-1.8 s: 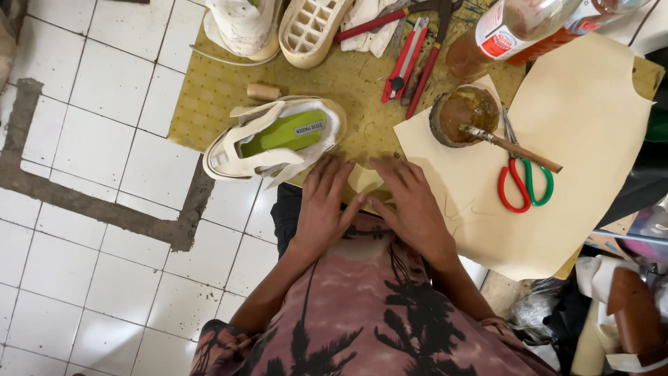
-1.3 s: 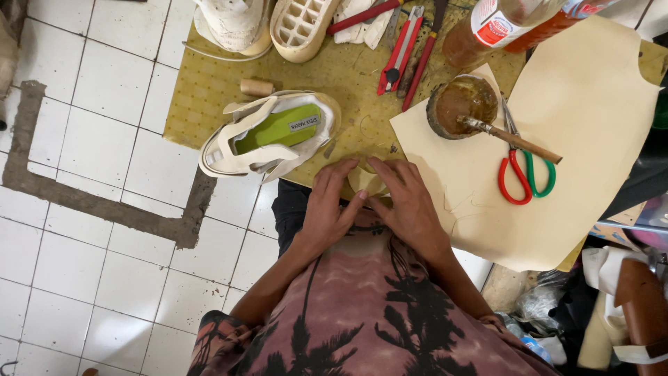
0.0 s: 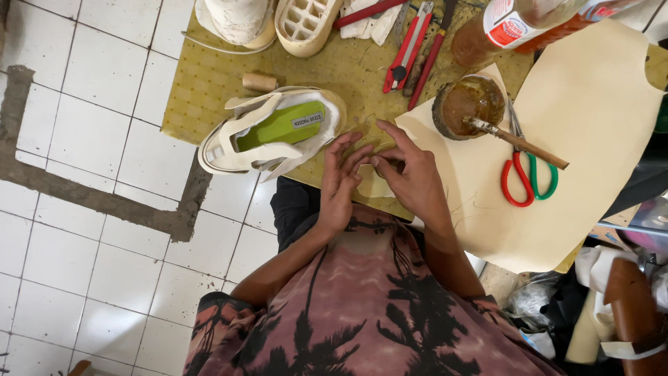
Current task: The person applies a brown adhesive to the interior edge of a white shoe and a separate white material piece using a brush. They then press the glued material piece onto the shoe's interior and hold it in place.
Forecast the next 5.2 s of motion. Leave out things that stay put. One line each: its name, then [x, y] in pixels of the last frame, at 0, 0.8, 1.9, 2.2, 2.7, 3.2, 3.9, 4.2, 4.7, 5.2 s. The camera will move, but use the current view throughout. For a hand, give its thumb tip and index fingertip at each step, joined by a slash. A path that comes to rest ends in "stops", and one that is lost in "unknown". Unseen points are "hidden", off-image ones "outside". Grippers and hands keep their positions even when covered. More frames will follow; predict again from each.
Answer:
small glue-coated cream material piece: [372, 182] [371, 179] [601, 151] [593, 145] [594, 149] [590, 149] [594, 150] [595, 150] [595, 147] [595, 156]
left hand: [354, 167]/[349, 133] [353, 168]/[347, 132] [370, 173]/[360, 137] [366, 174]/[359, 138] [373, 170]/[361, 137] [374, 171]/[362, 138] stops
right hand: [376, 161]/[376, 121] [365, 159]/[370, 129] [617, 138]/[639, 129] [609, 128]/[645, 118] [611, 132]/[645, 125] [610, 133]/[601, 133] [615, 134]/[601, 133] [623, 145]/[613, 126] [647, 132]/[631, 123] [633, 135]/[621, 123]

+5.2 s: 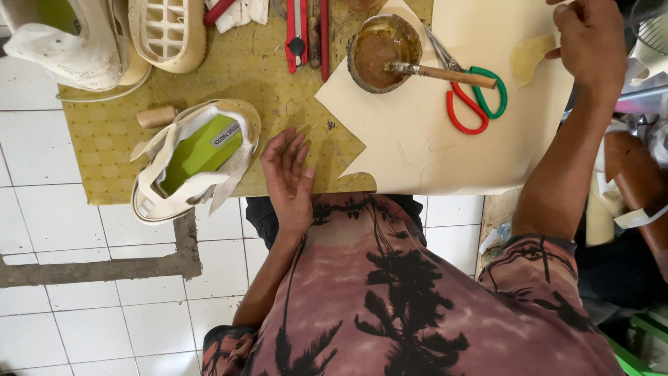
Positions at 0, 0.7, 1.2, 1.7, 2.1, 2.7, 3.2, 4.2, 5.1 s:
white shoe with green insole: [195, 158] [195, 158] [195, 158] [195, 158] [187, 152] [276, 181] [314, 172] [302, 180] [327, 178]
left hand: [310, 168]/[284, 139] [309, 170]/[285, 140] [307, 171]/[287, 145] [228, 209]/[237, 199] [130, 236]/[120, 208] [225, 239]/[169, 177] [292, 158]/[251, 115] [320, 217]/[274, 160] [280, 149]/[290, 86]
right hand: [565, 13]/[550, 5] [577, 9]/[576, 0] outside [349, 165]/[345, 171] [260, 149]/[220, 81] [359, 173]/[352, 101] [358, 192]/[346, 143] [311, 235]/[299, 150] [316, 169]/[314, 94]

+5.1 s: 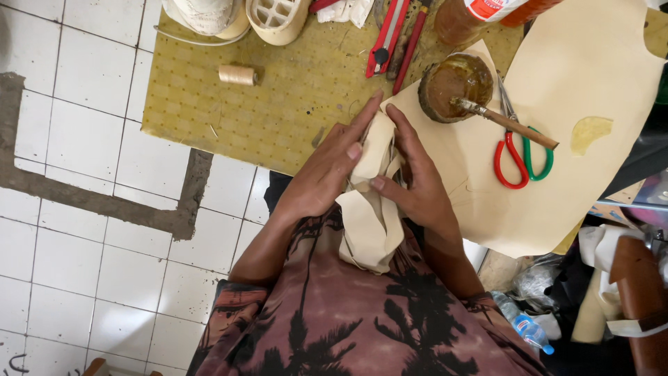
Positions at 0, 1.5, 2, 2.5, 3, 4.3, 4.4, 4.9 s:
white shoe with green insole: [371, 188] [380, 202] [377, 199] [379, 199] [350, 185] [348, 181] [345, 182] [322, 177]
left hand: [361, 145]/[379, 94] [367, 189]/[394, 130] [351, 178]/[380, 118] [369, 179]/[383, 131] [316, 175]/[329, 151] [335, 238]/[317, 170] [331, 238]/[310, 167] [291, 248]/[303, 216]
right hand: [372, 176]/[391, 109] [395, 156]/[393, 120] [371, 170]/[388, 112] [362, 189]/[411, 121] [359, 227]/[359, 185] [368, 211]/[370, 141] [376, 201]/[369, 144] [333, 183]/[336, 125]

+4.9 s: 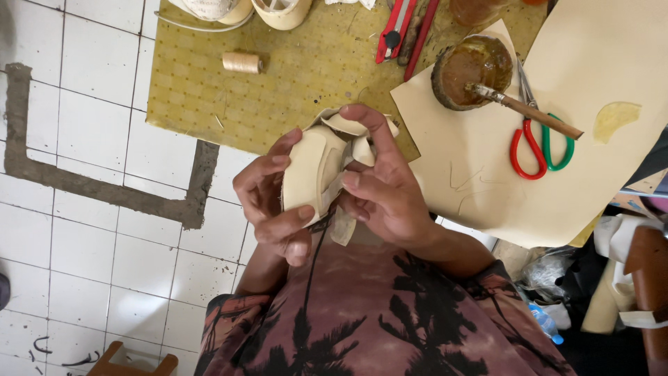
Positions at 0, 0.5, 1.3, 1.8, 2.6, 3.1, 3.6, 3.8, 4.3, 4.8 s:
white shoe with green insole: [329, 169] [348, 142] [372, 129] [403, 122] [415, 124] [416, 125] [425, 122] [426, 123] [399, 110] [384, 111]
left hand: [298, 246]/[309, 212] [295, 213]/[301, 186] [315, 171]/[314, 119] [348, 206]/[349, 144] [352, 211]/[354, 151] [357, 225]/[357, 168] [365, 232]/[361, 173] [366, 233]/[364, 185] [365, 177]/[361, 131] [355, 161]/[342, 137]
right hand: [341, 178]/[344, 115] [320, 184]/[346, 112] [326, 185]/[346, 110] [358, 225]/[421, 134] [375, 212]/[428, 153] [374, 207]/[456, 151] [375, 205]/[471, 166] [414, 184]/[453, 227] [372, 156]/[436, 92] [362, 155]/[406, 93]

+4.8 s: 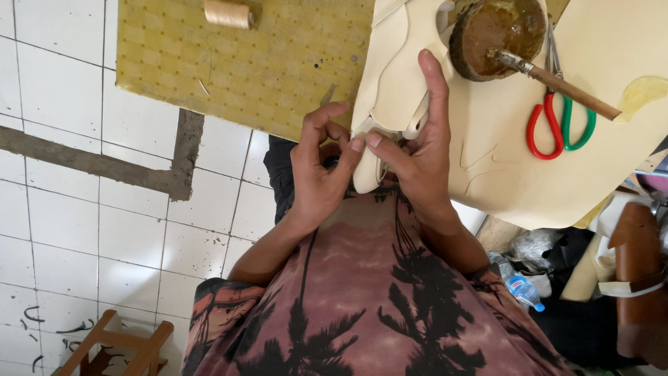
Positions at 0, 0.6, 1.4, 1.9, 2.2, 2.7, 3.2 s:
white shoe with green insole: [397, 78] [387, 78] [310, 137] [331, 173] [351, 175] [376, 187] [391, 205]
scissors with red and green handles: [556, 101] [556, 101] [556, 101] [552, 105] [552, 118] [551, 259] [521, 221]
left hand: [361, 137]/[346, 109] [350, 151]/[354, 147] [293, 222]/[268, 120] [246, 193]/[348, 123] [253, 140]/[386, 110] [272, 114]/[456, 134] [306, 115]/[473, 152]
right hand: [369, 131]/[424, 57] [373, 123]/[417, 46] [422, 248]/[422, 153] [551, 131]/[574, 101] [548, 158]/[575, 112] [573, 312]/[524, 243] [488, 220]/[534, 190]

